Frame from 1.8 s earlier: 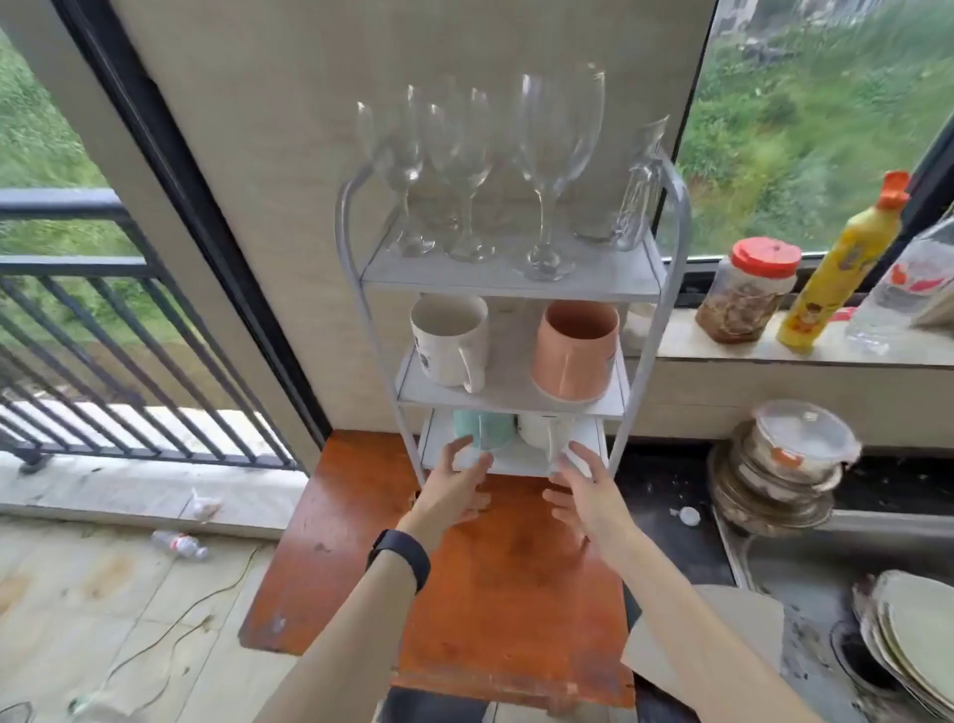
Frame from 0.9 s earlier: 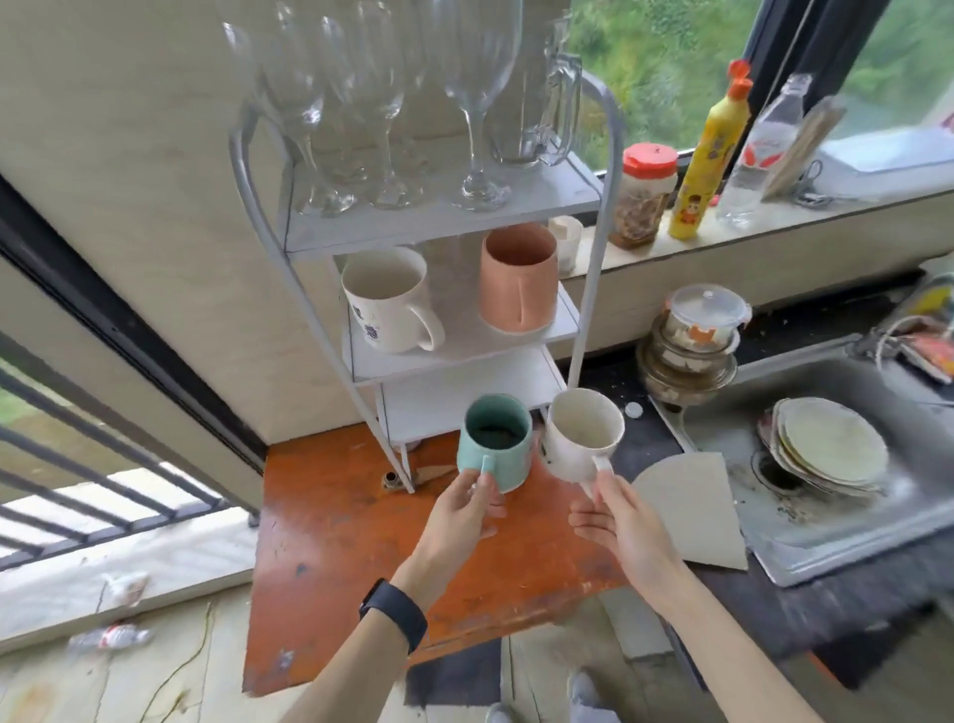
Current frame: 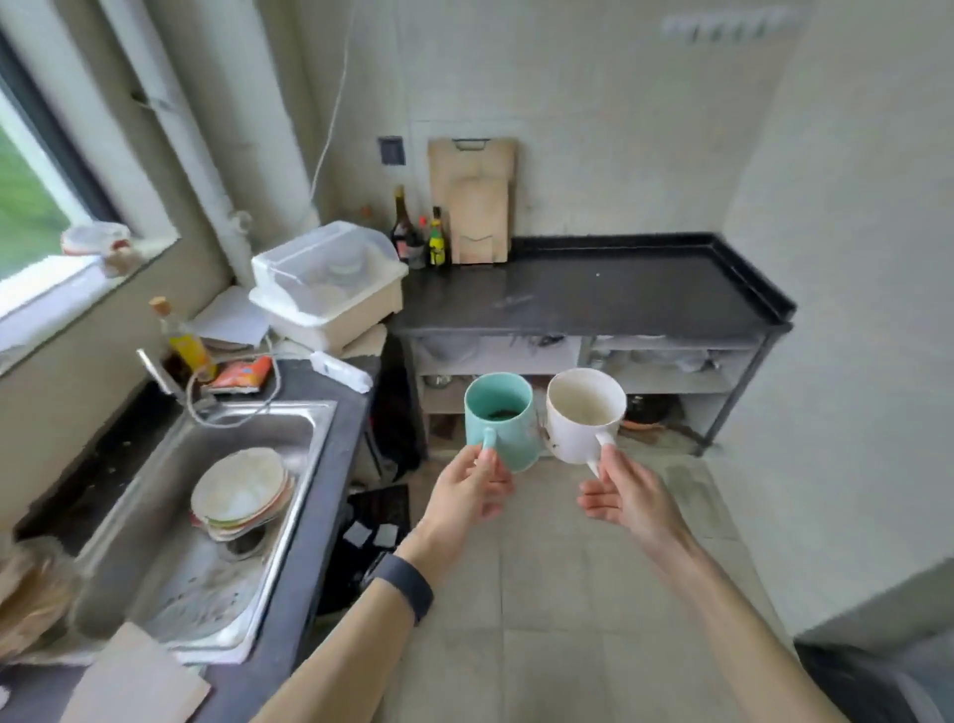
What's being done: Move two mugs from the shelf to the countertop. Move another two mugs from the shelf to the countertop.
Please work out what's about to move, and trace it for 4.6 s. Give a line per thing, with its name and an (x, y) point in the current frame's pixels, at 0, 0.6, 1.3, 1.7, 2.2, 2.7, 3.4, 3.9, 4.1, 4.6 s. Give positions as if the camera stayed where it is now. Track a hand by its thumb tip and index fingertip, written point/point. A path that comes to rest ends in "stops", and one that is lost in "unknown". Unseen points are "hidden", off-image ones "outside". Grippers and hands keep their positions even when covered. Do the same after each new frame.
teal ceramic mug: (501, 419) (678, 271) (716, 215) (713, 219) (693, 240) (691, 233) (688, 226) (686, 229) (686, 228) (702, 196)
white mug with orange print: (583, 414) (750, 285) (776, 231) (763, 230) (729, 250) (718, 238) (707, 235) (707, 236) (707, 234) (723, 191)
left hand: (495, 450)/(502, 472) (662, 293)/(669, 310) (704, 229)/(711, 238) (705, 232)/(709, 240) (690, 252)/(695, 257) (690, 246)/(693, 252) (690, 240)/(692, 242) (688, 245)/(689, 248) (690, 241)/(685, 247) (681, 210)/(670, 203)
right hand: (608, 448)/(601, 481) (766, 310)/(752, 334) (790, 242)/(777, 262) (773, 238)/(763, 255) (735, 260)/(731, 267) (723, 248)/(716, 254) (714, 249)/(711, 251) (713, 249)/(709, 252) (713, 243)/(711, 252) (714, 212)/(711, 213)

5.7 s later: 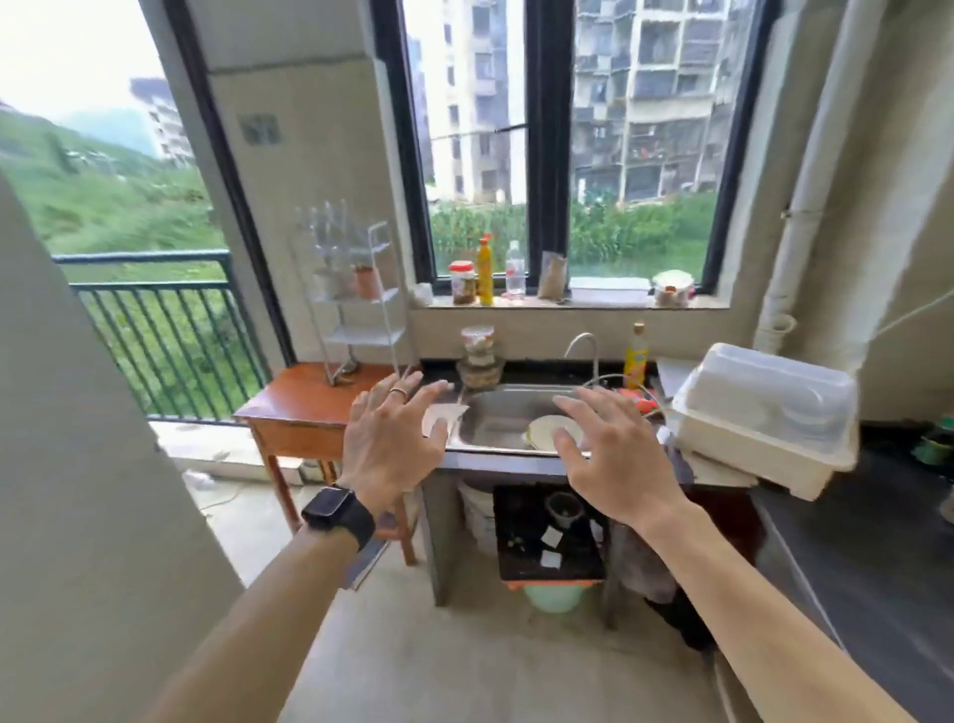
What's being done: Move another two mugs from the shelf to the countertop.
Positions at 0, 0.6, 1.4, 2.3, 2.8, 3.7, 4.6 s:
white mug with dark print: (331, 282) (331, 282) (331, 282) (325, 284) (320, 289) (442, 341) (879, 636)
salmon pink mug: (364, 280) (364, 280) (364, 280) (360, 280) (354, 289) (454, 360) outside
left hand: (444, 423)/(443, 382) (210, 305)/(208, 278) (262, 275)/(263, 264) (324, 275)/(326, 282) (310, 284)/(317, 290) (411, 342)/(417, 352) (801, 638)/(787, 678)
right hand: (562, 435)/(562, 401) (298, 310)/(305, 291) (316, 273)/(320, 265) (343, 277)/(343, 286) (344, 284)/(340, 296) (435, 361)/(416, 373) outside

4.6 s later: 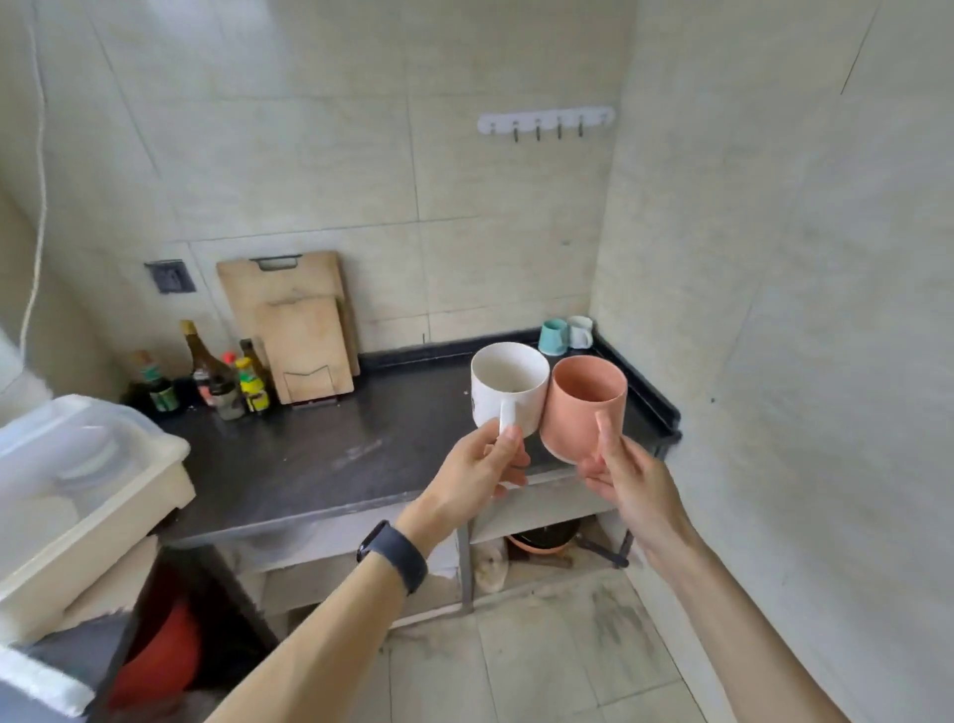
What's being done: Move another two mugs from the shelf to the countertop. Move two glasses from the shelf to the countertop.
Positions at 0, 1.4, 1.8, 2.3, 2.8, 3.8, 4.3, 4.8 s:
white mug with dark print: (508, 388) (578, 351) (573, 339) (568, 344) (568, 345) hidden hidden hidden
salmon pink mug: (583, 407) (608, 357) (598, 341) (595, 344) (594, 342) hidden hidden hidden
left hand: (512, 427)/(518, 453) (584, 361)/(580, 373) (580, 352)/(584, 361) (581, 358)/(586, 366) (582, 358)/(578, 368) (411, 333)/(384, 324) outside unknown
right hand: (605, 419)/(581, 453) (611, 353)/(610, 373) (602, 344)/(598, 355) (599, 352)/(593, 363) (600, 351)/(604, 359) (445, 297)/(424, 293) (303, 517)/(217, 528) unknown

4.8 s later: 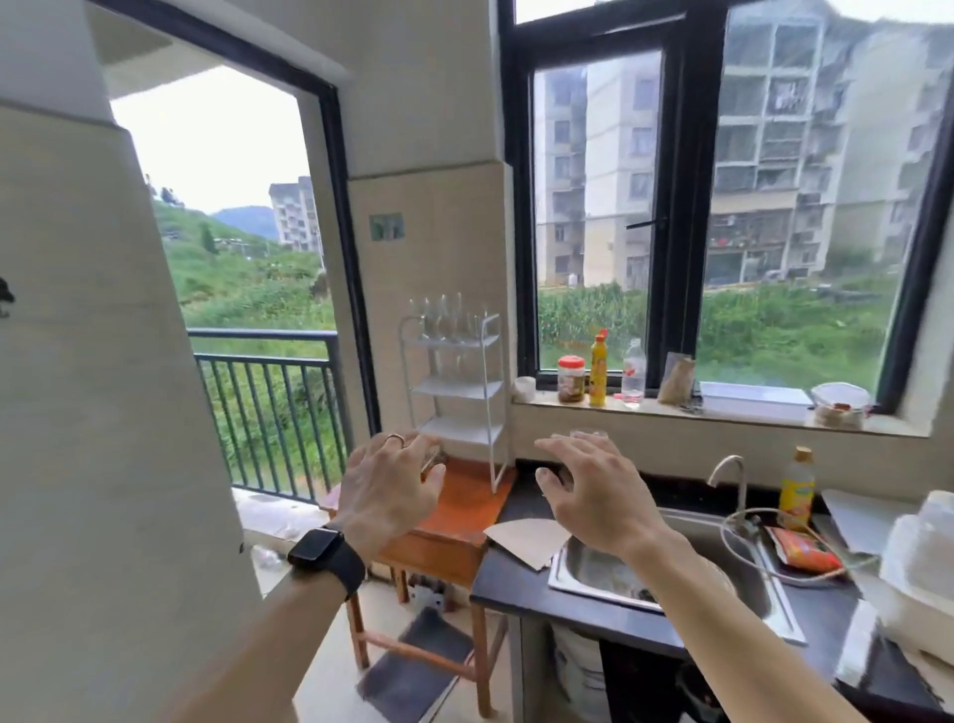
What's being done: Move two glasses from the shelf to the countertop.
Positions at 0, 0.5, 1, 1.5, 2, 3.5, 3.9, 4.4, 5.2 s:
ribbed clear glass mug: hidden hidden (445, 369) (445, 369) (445, 369) (433, 368) (494, 396) (689, 568) hidden
smooth curved clear glass mug: hidden hidden (468, 373) (468, 373) (468, 373) (453, 381) (518, 423) (770, 703) hidden
left hand: (444, 464)/(439, 436) (409, 401)/(410, 388) (407, 389)/(411, 382) (434, 372)/(436, 369) (446, 376)/(450, 371) (426, 378)/(430, 387) (485, 407)/(489, 416) (670, 573)/(666, 603) outside
right hand: (541, 467)/(537, 440) (472, 402)/(469, 385) (449, 390)/(450, 380) (448, 375)/(455, 369) (454, 378)/(455, 372) (452, 383)/(443, 394) (511, 429)/(497, 439) (735, 708)/(682, 710) unknown

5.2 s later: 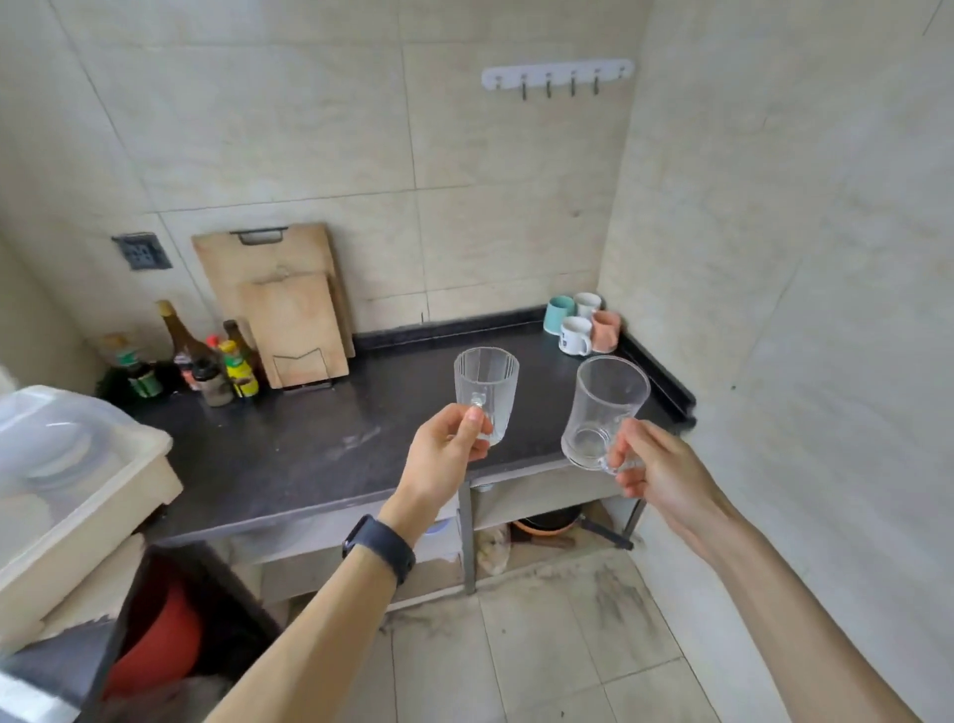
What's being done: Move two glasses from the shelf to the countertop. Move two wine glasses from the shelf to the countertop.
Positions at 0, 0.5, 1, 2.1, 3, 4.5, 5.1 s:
ribbed clear glass mug: (484, 394) (521, 346) (522, 354) (511, 321) stops
smooth curved clear glass mug: (602, 413) (592, 359) (568, 359) (535, 320) stops
left hand: (474, 412)/(487, 434) (521, 349)/(531, 362) (524, 348)/(532, 358) (520, 318)/(525, 323) (518, 317)/(512, 321) unknown
right hand: (622, 425)/(617, 460) (606, 358)/(605, 374) (576, 345)/(573, 364) (542, 315)/(538, 322) (545, 290)/(548, 305) unknown

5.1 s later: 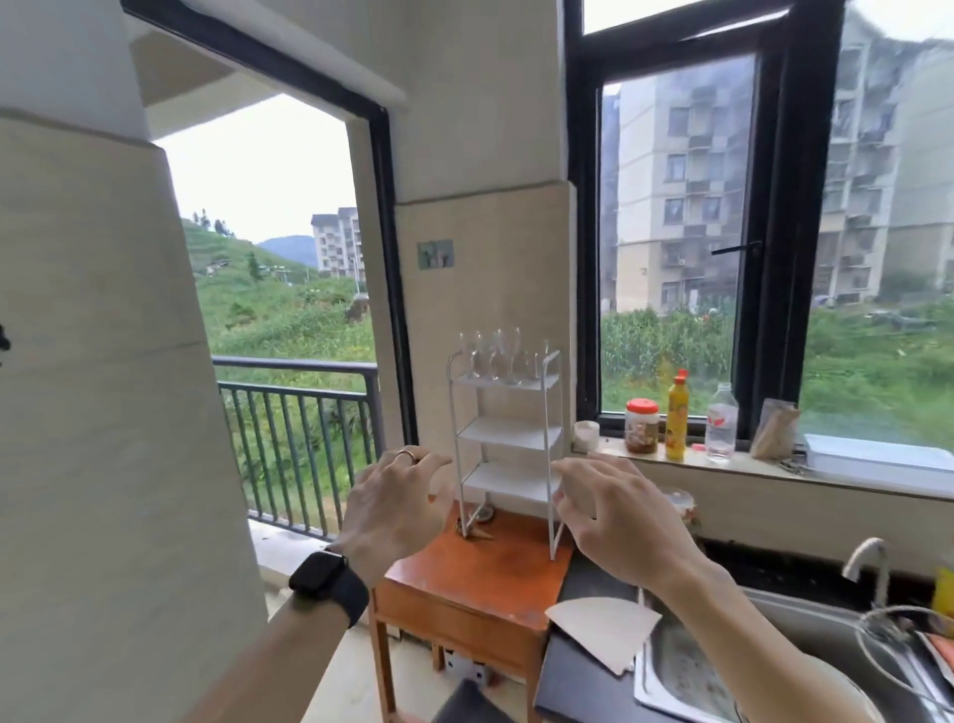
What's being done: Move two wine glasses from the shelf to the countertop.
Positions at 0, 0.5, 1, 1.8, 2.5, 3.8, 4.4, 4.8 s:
large wine glass: (510, 353) (510, 353) (510, 353) (506, 347) (476, 342) outside hidden hidden
square-patterned glass beer mug: (535, 362) (535, 362) (535, 362) (533, 356) (521, 360) outside hidden hidden
left hand: (451, 479)/(451, 454) (476, 380)/(474, 369) (484, 366)/(487, 358) (516, 357)/(510, 356) (486, 350)/(481, 348) outside unknown
right hand: (559, 491)/(552, 458) (538, 385)/(537, 371) (529, 360)/(531, 353) (532, 349)/(539, 363) (516, 348)/(512, 366) outside unknown

